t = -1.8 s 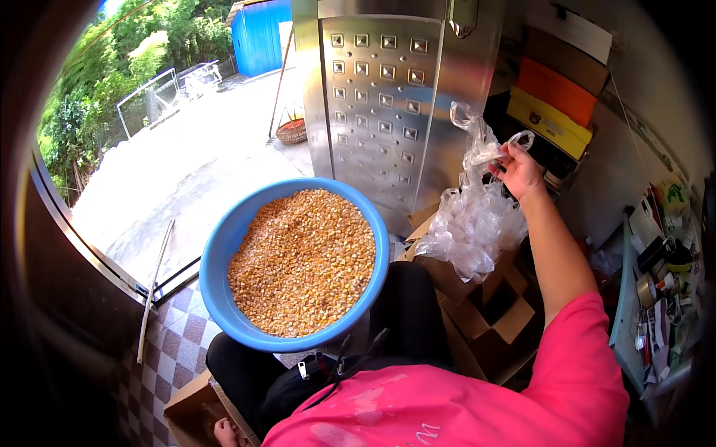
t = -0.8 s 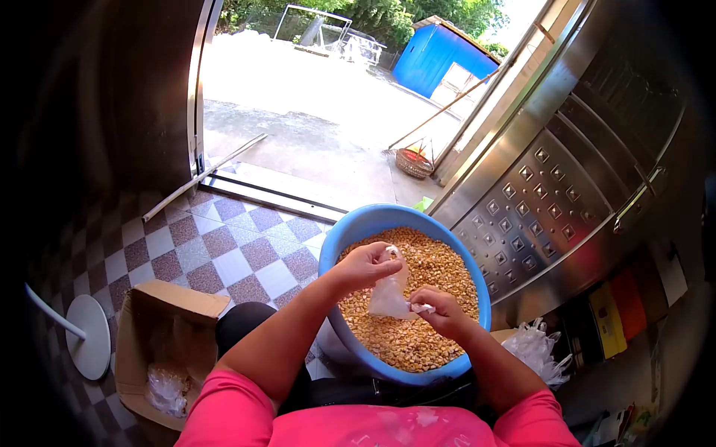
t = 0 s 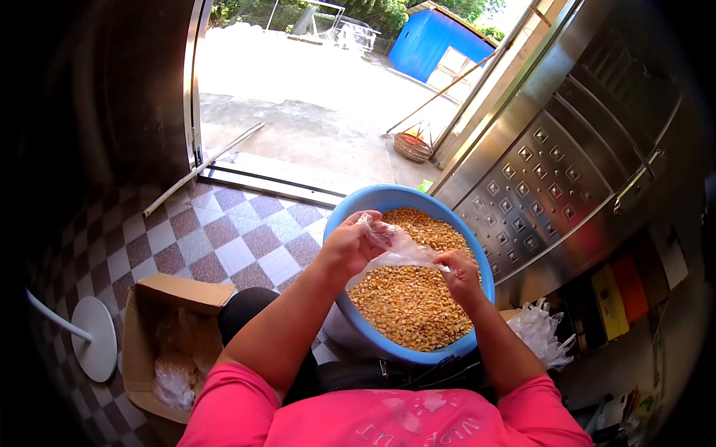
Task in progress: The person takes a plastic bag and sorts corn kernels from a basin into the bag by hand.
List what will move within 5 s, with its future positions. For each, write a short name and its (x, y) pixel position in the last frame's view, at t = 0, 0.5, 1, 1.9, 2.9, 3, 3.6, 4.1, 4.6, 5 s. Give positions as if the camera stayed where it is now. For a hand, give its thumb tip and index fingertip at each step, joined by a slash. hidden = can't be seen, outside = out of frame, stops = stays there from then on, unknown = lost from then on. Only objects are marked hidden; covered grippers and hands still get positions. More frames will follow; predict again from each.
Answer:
clear plastic bag: (401, 251) (408, 258) (409, 250) (392, 228) (393, 219) (393, 220) (392, 219) (388, 220) (390, 222) (388, 216)
left hand: (369, 216)/(378, 214) (378, 228)/(388, 228) (381, 235)/(373, 233) (369, 203)/(370, 204) (373, 207)/(372, 209) (373, 208)/(372, 210) (371, 200)/(373, 203) (374, 206)/(372, 210) (375, 206)/(375, 208) (368, 200)/(370, 201)
right hand: (443, 269)/(437, 262) (466, 251)/(462, 249) (459, 242)/(460, 236) (404, 247)/(395, 243) (362, 254)/(360, 246) (369, 266)/(370, 261) (385, 278)/(378, 259) (348, 284)/(344, 279) (411, 277)/(408, 273) (374, 263)/(364, 248)

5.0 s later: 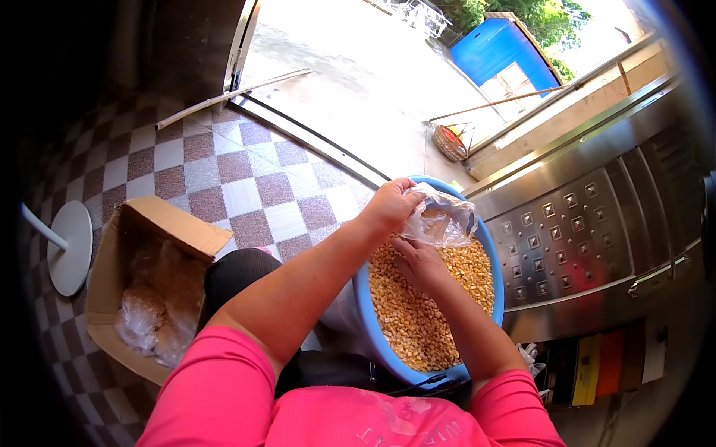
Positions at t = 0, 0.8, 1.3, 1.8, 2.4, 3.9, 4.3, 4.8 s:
clear plastic bag: (439, 219) (442, 238) (466, 266) (453, 262) (442, 257) (431, 246) (433, 247) (426, 252)
left hand: (424, 193)/(424, 194) (432, 216)/(427, 216) (453, 229)/(454, 232) (435, 239)/(433, 241) (435, 236)/(433, 242) (419, 231)/(414, 225) (425, 240)/(424, 235) (424, 240)/(423, 237)
right hand: (401, 261)/(395, 241) (436, 275)/(433, 269) (429, 302)/(435, 288) (443, 296)/(438, 307) (456, 243)/(444, 237) (416, 305)/(405, 303) (439, 260)/(431, 241) (445, 256)/(441, 238)

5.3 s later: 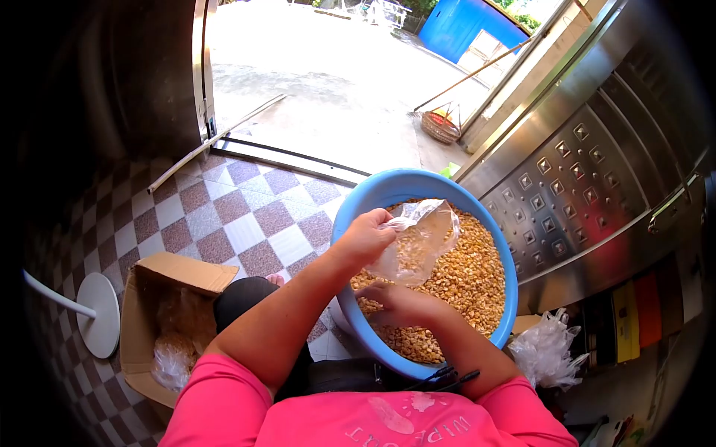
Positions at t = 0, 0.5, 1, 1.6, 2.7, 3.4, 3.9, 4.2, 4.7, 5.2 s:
right hand: (368, 313)/(354, 294) (380, 316)/(372, 312) (415, 251)/(403, 234) (414, 251)/(413, 225) (416, 262)/(401, 255) (427, 251)/(422, 220) (387, 315)/(376, 304) (387, 326)/(377, 323) (414, 265)/(404, 260) (431, 243)/(428, 221)

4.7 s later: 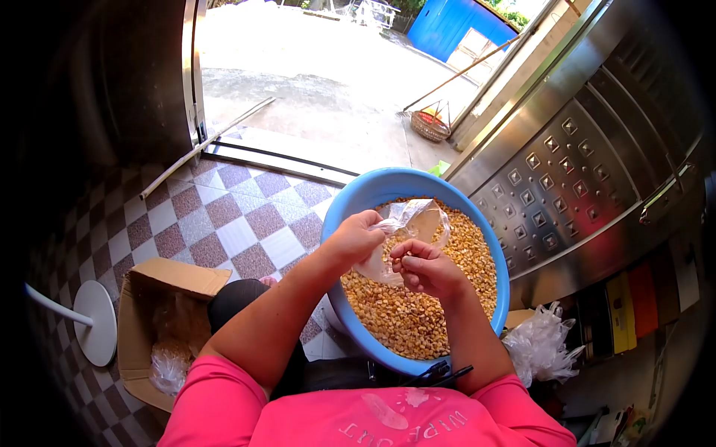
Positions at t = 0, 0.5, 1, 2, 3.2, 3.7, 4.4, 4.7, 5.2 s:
right hand: (404, 262)/(393, 257) (420, 240)/(417, 219) (374, 313)/(364, 298) (407, 255)/(395, 249) (374, 309)/(361, 297) (378, 321)/(369, 317) (405, 252)/(395, 231) (411, 245)/(406, 219) (396, 280)/(384, 275)

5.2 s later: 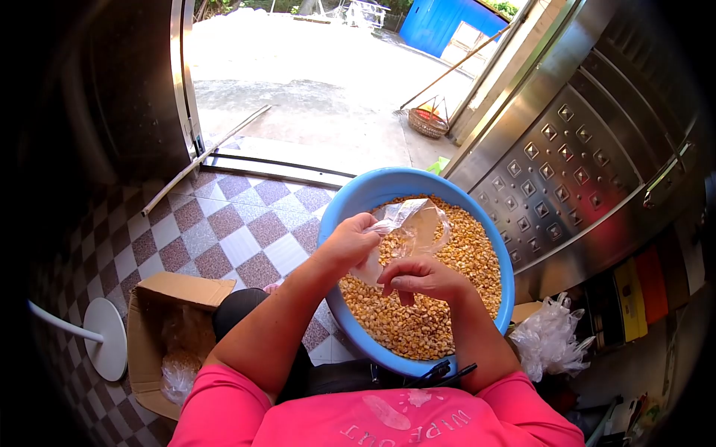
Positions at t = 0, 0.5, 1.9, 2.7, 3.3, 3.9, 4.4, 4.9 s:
right hand: (394, 282)/(382, 277) (378, 330)/(372, 325) (413, 242)/(410, 221) (379, 330)/(375, 323) (399, 262)/(388, 255) (404, 247)/(398, 221) (399, 258)/(389, 244) (375, 330)/(369, 319)

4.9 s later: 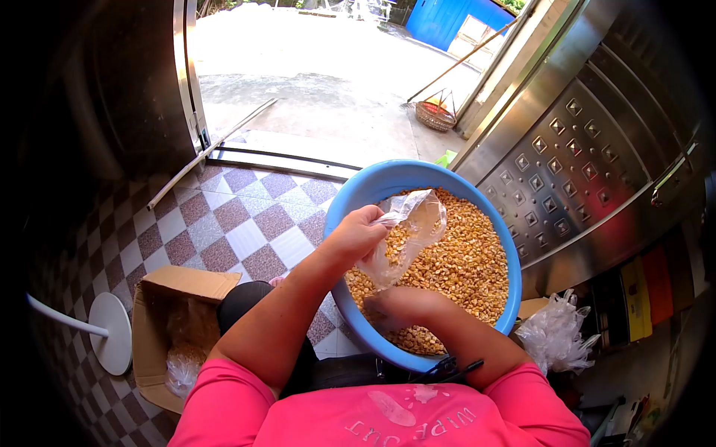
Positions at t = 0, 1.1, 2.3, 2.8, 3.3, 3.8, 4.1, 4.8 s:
left hand: (395, 222)/(390, 226) (390, 226)/(391, 226) (386, 215)/(386, 225) (388, 219)/(387, 227) (393, 227)/(386, 220) (383, 211)/(382, 214) (386, 213)/(384, 216) (389, 216)/(386, 221)
right hand: (380, 324)/(374, 313) (417, 237)/(406, 225) (400, 274)/(389, 265) (398, 266)/(388, 251) (391, 265)/(385, 231) (409, 275)/(402, 269) (388, 308)/(376, 301) (389, 325)/(374, 321)

